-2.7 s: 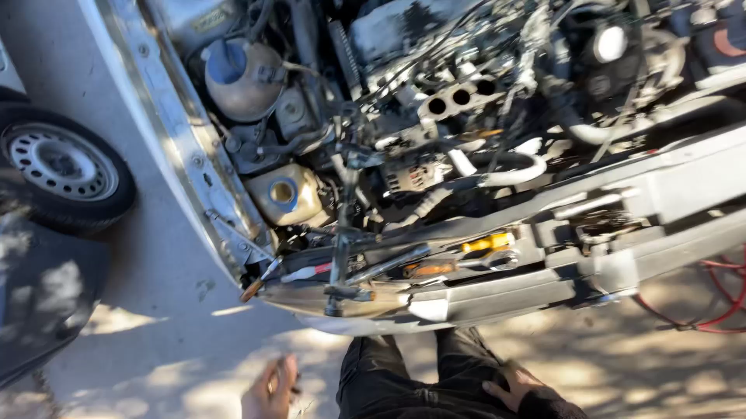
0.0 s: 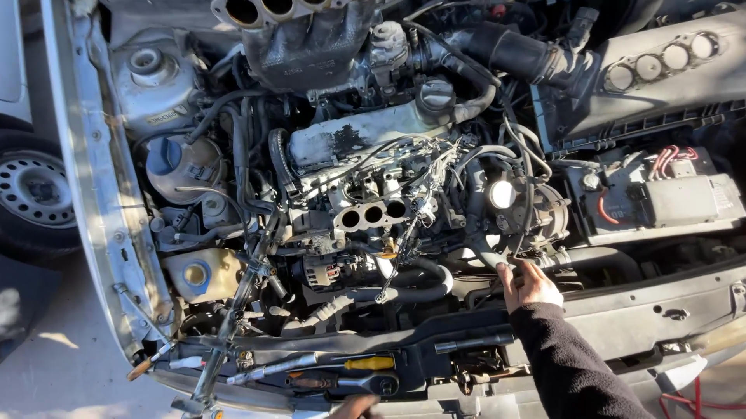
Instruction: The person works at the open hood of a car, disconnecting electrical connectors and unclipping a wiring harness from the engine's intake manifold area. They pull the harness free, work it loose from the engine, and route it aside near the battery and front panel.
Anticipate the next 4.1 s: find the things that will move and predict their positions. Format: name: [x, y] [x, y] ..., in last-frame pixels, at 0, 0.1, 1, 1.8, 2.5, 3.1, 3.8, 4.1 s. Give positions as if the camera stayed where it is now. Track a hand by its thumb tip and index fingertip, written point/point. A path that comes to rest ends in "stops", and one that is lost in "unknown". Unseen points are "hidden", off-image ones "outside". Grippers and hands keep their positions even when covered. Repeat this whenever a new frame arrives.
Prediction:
engine wiring harness: [429, 192] [429, 192] [444, 157] [443, 167] [432, 181] [437, 185] [464, 168] [481, 166]

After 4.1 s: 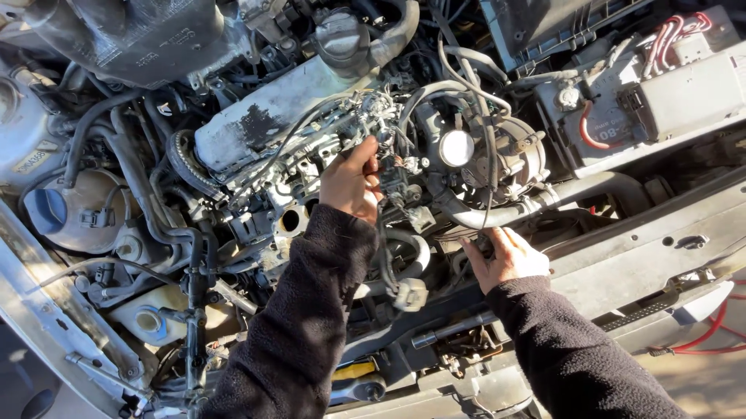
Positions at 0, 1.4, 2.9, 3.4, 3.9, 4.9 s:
engine wiring harness: [388, 163] [374, 171] [357, 187] stops
black electrical connector socket: [410, 196] [423, 196] [411, 232] [406, 236] stops
left hand: [373, 138]/[366, 157] [372, 146]/[373, 173] [395, 280]/[388, 273] [399, 255]/[399, 254] stops
right hand: [466, 243]/[483, 235] [428, 216]/[426, 197] [428, 240]/[420, 229] [420, 242]/[420, 233] stops

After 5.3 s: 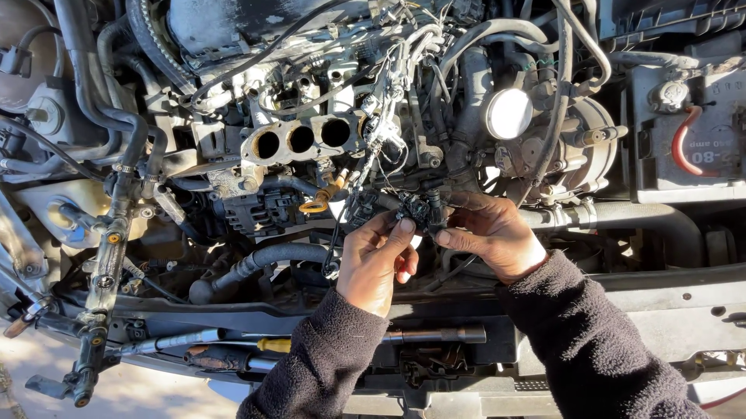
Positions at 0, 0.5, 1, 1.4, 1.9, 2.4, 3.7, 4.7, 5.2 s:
engine wiring harness: [382, 134] [386, 133] [386, 131] [385, 134] [385, 134] [380, 142] [385, 144] [398, 147] [397, 151]
left hand: [411, 219]/[418, 228] [414, 219]/[419, 229] [412, 216]/[418, 220] [418, 226]/[418, 228] [338, 246]/[339, 241] [330, 261]/[324, 259] [336, 264]/[335, 250] [350, 280]/[354, 267] [357, 290]/[360, 275]
right hand: [433, 240]/[436, 203] [433, 249]/[436, 204] [433, 238]/[435, 195] [437, 224]/[435, 197] [441, 227]/[439, 195] [443, 220]/[437, 200] [456, 218]/[441, 198] [429, 218]/[432, 185] [425, 210]/[434, 184]

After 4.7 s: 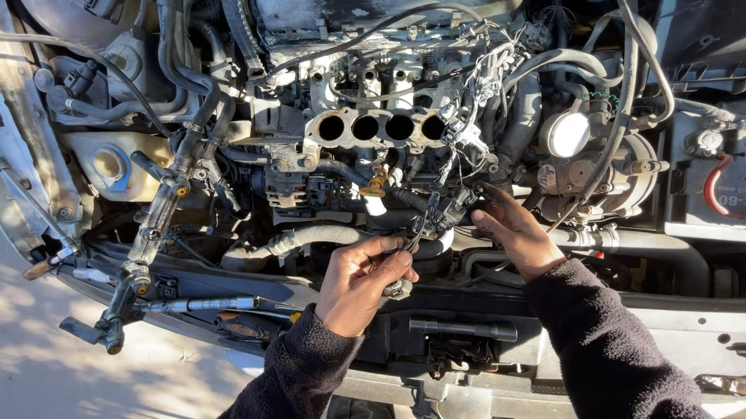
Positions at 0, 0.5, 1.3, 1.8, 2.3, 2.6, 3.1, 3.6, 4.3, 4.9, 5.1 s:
black electrical connector socket: [469, 204] [466, 204] [472, 220] [480, 219] [475, 220] [471, 219] [464, 221] [457, 218] stops
left hand: [409, 256]/[408, 245] [419, 264]/[416, 253] [405, 267]/[412, 259] [407, 266]/[415, 256] [407, 264]/[413, 252] [401, 258]/[406, 247] [432, 254]/[425, 227] [444, 243]/[428, 225] [440, 231]/[425, 223] [414, 214]/[404, 203] [411, 215]/[400, 204]
right hand: [475, 212]/[476, 183] [475, 203]/[479, 182] [468, 235]/[466, 223] [479, 232]/[475, 209] [483, 227]/[476, 207] [479, 228]/[471, 205] [466, 237]/[464, 211] [454, 242]/[454, 218] [458, 237]/[454, 212] stops

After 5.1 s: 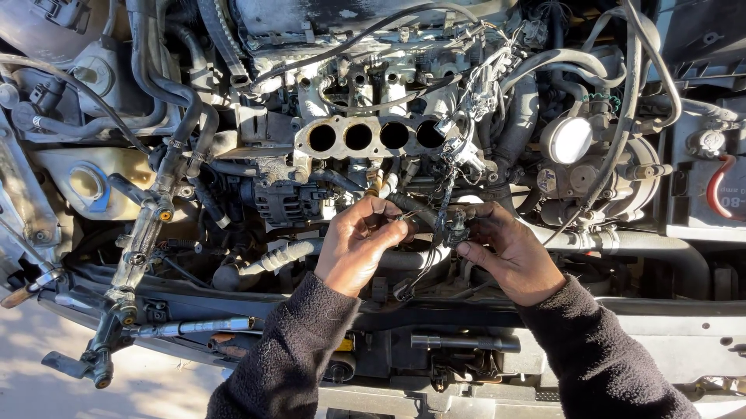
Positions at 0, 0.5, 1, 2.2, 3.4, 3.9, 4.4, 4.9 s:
engine wiring harness: [458, 154] [458, 150] [461, 149] [466, 152] [460, 161] [458, 161] [457, 167] [460, 171]
black electrical connector socket: [456, 226] [460, 228] [460, 234] [444, 231] [434, 257] [438, 257] [445, 262] [452, 258]
left hand: [410, 228]/[398, 215] [408, 233]/[403, 223] [444, 247]/[430, 231] [423, 237]/[426, 240] [424, 265]/[420, 239] [419, 259]/[426, 252] [420, 262]/[425, 261] [427, 257]/[424, 253]
right hand: [462, 250]/[457, 221] [470, 249]/[461, 228] [470, 254]/[468, 232] [447, 254]/[447, 219] [447, 270]/[438, 247] [452, 271]/[447, 250] [448, 278]/[459, 247] [457, 283]/[452, 250]

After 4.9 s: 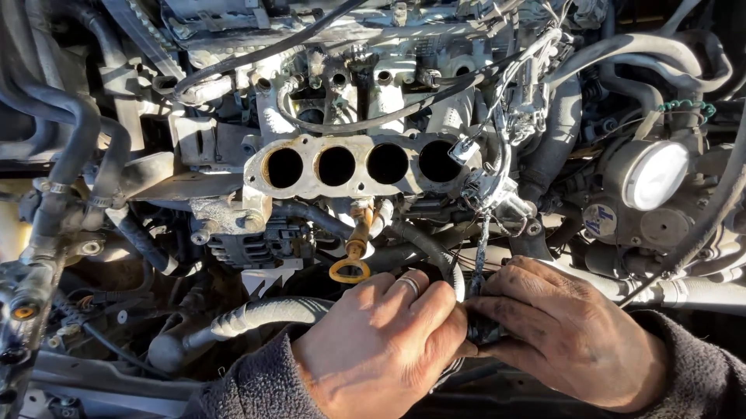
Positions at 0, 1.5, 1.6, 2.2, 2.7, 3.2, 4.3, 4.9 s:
engine wiring harness: [492, 192] [493, 191] [495, 192] [490, 175] [502, 182] [505, 180] [522, 169] [510, 161]
black electrical connector socket: [480, 326] [500, 325] [502, 327] [488, 313] [517, 328] [526, 325] [586, 303] [538, 296]
small grey connector plug: hidden hidden hidden hidden [480, 336] [479, 337] [487, 318] [428, 238]
left hand: [444, 331]/[439, 325] [475, 330]/[441, 336] [475, 326]/[445, 337] [465, 315]/[433, 327] [472, 342]/[440, 346] [454, 348]/[443, 346] [481, 339]/[478, 299] [440, 272]/[419, 248]
right hand: [486, 356]/[477, 307] [504, 387]/[487, 298] [498, 376]/[493, 299] [506, 333]/[505, 286] [527, 349]/[542, 304] [526, 345]/[549, 302] [572, 329]/[593, 278] [535, 331]/[558, 286]

